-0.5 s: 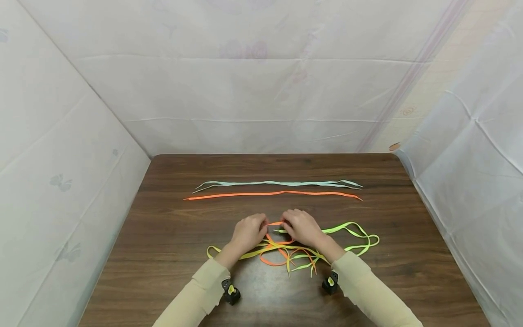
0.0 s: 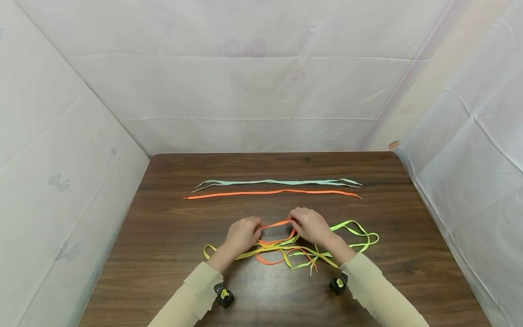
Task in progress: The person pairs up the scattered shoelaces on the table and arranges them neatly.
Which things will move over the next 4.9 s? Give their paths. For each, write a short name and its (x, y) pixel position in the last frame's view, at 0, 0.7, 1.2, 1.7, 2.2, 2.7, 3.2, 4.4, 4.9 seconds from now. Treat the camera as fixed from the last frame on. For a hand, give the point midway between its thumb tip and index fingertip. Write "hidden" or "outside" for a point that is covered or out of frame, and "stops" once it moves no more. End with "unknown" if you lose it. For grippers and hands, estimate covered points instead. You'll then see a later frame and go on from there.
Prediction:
orange shoelace: (277, 224) (276, 224) (275, 224) (274, 223) (272, 223) (271, 221) (267, 220) (268, 214) (270, 209)
left hand: (256, 230) (239, 230) (221, 229) (209, 226) (198, 224) (188, 222) (175, 220) (169, 216) (171, 207)
right hand: (282, 223) (297, 222) (302, 225) (310, 225) (315, 226) (321, 224) (330, 223) (349, 214) (353, 210)

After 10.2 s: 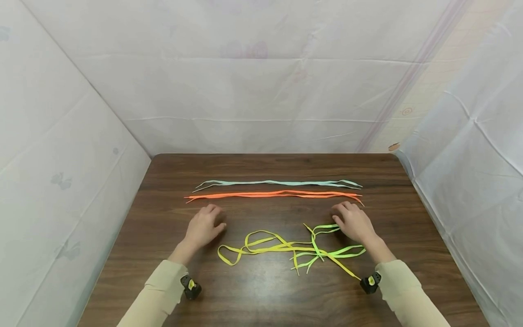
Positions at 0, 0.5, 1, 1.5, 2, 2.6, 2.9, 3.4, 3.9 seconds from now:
yellow shoelace: (265, 239) (265, 239) (265, 239) (264, 239) (266, 239) (266, 235) (266, 230) (268, 227) (271, 226)
left hand: (218, 219) (238, 232) (245, 233) (246, 233) (244, 225) (235, 225) (229, 223) (218, 222) (208, 225)
right hand: (327, 214) (313, 224) (298, 235) (289, 248) (291, 249) (295, 241) (301, 237) (313, 232) (324, 230)

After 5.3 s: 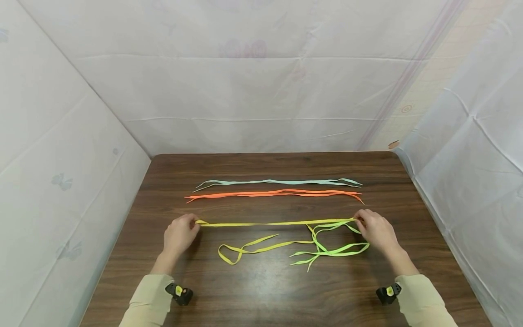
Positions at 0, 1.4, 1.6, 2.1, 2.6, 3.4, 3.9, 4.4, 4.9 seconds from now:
yellow shoelace: (275, 223) (275, 215) (275, 213) (276, 209) stops
left hand: (190, 224) (176, 214) (176, 212) (179, 210) (182, 208) (183, 209) (180, 210) (190, 212) (207, 222)
right hand: (350, 222) (361, 214) (360, 211) (359, 206) (359, 205) (361, 207) (361, 207) (355, 208) (337, 211)

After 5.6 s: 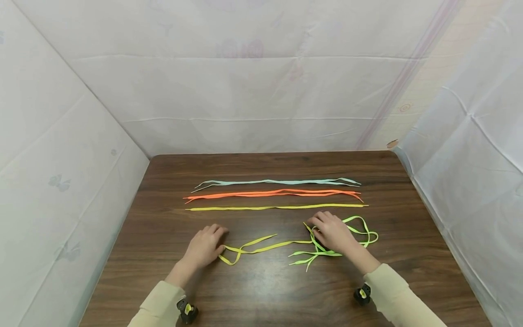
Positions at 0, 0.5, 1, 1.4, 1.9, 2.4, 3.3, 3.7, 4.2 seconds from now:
yellow shoelace: (253, 252) (253, 252) (253, 252) (254, 246) (257, 235) (261, 230) (267, 224) (270, 219) (272, 217)
left hand: (219, 240) (220, 244) (218, 245) (215, 243) (210, 239) (204, 238) (189, 231) (183, 226) (177, 219)
right hand: (303, 228) (285, 241) (287, 241) (287, 241) (294, 231) (309, 224) (334, 219) (343, 216) (353, 214)

